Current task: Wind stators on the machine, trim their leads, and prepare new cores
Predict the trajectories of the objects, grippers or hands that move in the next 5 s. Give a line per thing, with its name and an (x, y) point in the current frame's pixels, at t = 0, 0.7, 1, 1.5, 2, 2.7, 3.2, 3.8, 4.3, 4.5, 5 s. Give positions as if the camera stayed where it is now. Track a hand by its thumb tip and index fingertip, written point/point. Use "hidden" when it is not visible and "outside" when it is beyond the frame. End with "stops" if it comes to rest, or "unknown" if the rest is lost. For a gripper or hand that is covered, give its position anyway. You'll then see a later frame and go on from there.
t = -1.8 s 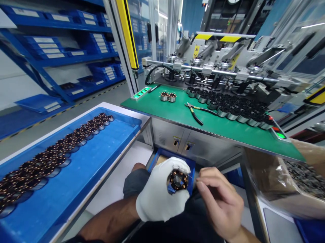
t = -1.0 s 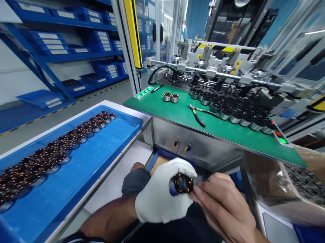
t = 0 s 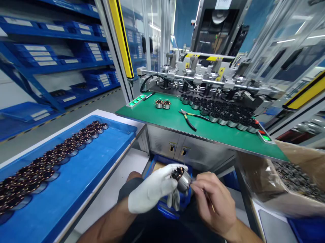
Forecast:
copper-wound stator: (182, 178) (183, 177) (183, 189) (185, 180) (180, 174) (177, 179) (168, 184) (151, 169) (160, 171) (161, 172) (163, 171)
cutting pliers with green-black handles: (189, 117) (189, 117) (189, 117) (189, 117) (189, 117) (189, 117) (189, 117) (191, 128) (186, 201) (185, 199) (184, 197)
right hand: (196, 184)/(193, 187) (199, 180)/(195, 183) (199, 183)/(194, 189) (200, 174)/(197, 179) (196, 170)/(195, 177) (183, 170)/(183, 177) (180, 153)/(178, 150) (190, 138)/(191, 128) (189, 218)/(181, 188) (190, 215)/(181, 184) (187, 212)/(177, 185)

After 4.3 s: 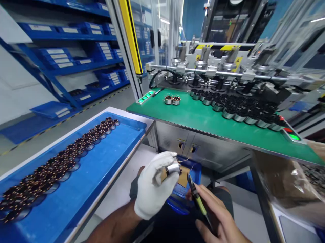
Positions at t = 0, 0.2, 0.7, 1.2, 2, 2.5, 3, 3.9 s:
copper-wound stator: (173, 168) (174, 169) (176, 169) (178, 175) (173, 174) (104, 164) (80, 160) hidden
cutting pliers with green-black handles: (199, 200) (198, 198) (197, 196) (201, 200) (197, 190) hidden hidden (200, 111)
left hand: (175, 171)/(174, 162) (176, 172)/(175, 162) (177, 172)/(176, 162) (183, 189)/(178, 164) (181, 184)/(177, 166) (110, 168)/(107, 156) (85, 161)/(79, 155) (171, 99)/(167, 100)
right hand: (202, 218)/(194, 187) (202, 215)/(194, 183) (200, 211)/(190, 183) (206, 230)/(197, 189) (199, 208)/(189, 182) unknown

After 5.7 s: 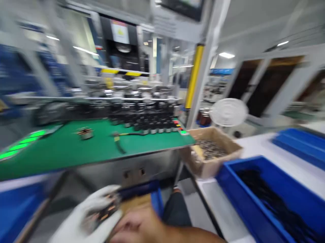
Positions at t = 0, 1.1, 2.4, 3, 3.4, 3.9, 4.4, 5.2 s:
copper-wound stator: (104, 211) (107, 232) (110, 235) outside outside outside (101, 242) outside
left hand: (132, 201)/(131, 191) (108, 235)/(99, 201) outside/(109, 221) outside/(114, 231) outside/(119, 227) outside/(105, 218) (84, 235)/outside outside/(113, 233)
right hand: (109, 235)/(110, 233) (114, 218)/(116, 210) (119, 215)/(112, 218) outside outside outside (120, 231)/outside (113, 234)/outside

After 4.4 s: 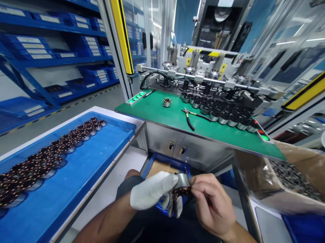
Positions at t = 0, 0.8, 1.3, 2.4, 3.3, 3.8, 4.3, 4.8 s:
copper-wound stator: (181, 184) (184, 189) (184, 196) (175, 167) (170, 171) (161, 160) (161, 163) (162, 168)
cutting pliers with green-black handles: (190, 116) (190, 116) (190, 116) (190, 116) (191, 114) (191, 126) (185, 196) (181, 193)
left hand: (178, 172)/(183, 200) (181, 179)/(188, 184) unknown
right hand: (197, 188)/(193, 190) (198, 187)/(194, 188) (199, 189)/(194, 193) (195, 159)/(194, 168) (186, 122)/(189, 115) (191, 134)/(190, 122) (187, 211)/(182, 185) (187, 206)/(177, 179)

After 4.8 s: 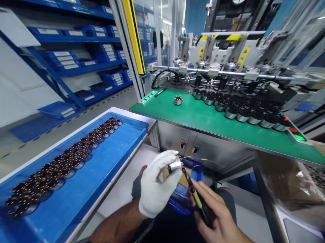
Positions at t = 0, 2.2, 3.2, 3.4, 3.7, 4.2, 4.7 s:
copper-wound stator: (175, 166) (89, 151) hidden hidden hidden hidden hidden
copper-wound stator: (178, 100) (178, 100) (179, 99) (179, 127) (190, 164) (190, 165) (187, 159)
cutting pliers with green-black handles: (196, 194) (203, 111) (201, 109) (202, 112) stops
left hand: (177, 167)/(176, 157) (98, 148)/(94, 148) (182, 102)/(180, 101) (181, 130)/(179, 129) (176, 171)/(192, 165) (179, 170)/(194, 167) (191, 176)/(191, 160)
right hand: (201, 207)/(191, 179) (203, 117)/(204, 109) (196, 111)/(199, 106) (191, 134)/(193, 124) (196, 175)/(199, 176) (196, 188)/(193, 185) (188, 189)/(186, 194)

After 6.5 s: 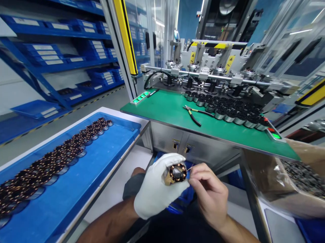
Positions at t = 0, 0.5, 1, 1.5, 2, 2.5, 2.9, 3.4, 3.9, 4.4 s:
copper-wound stator: (178, 173) (178, 178) (177, 181) (182, 190) (180, 181) (184, 180) (186, 172) (190, 187) (191, 190) (189, 179)
left hand: (185, 177)/(182, 160) (182, 184)/(186, 173) (179, 189)/(184, 172) (186, 196)/(191, 183) (178, 187)/(183, 171) (179, 174)/(180, 168) (186, 184)/(189, 167) (186, 175)/(193, 194) (183, 164)/(190, 185) (170, 148)/(188, 160)
right hand: (191, 178)/(192, 182) (192, 176)/(194, 184) (198, 182)/(193, 186) (196, 213)/(187, 202) (194, 195)/(191, 195) (200, 182)/(195, 186) (203, 176)/(199, 180) (207, 182)/(202, 186) (205, 180)/(201, 185) (204, 171)/(202, 178)

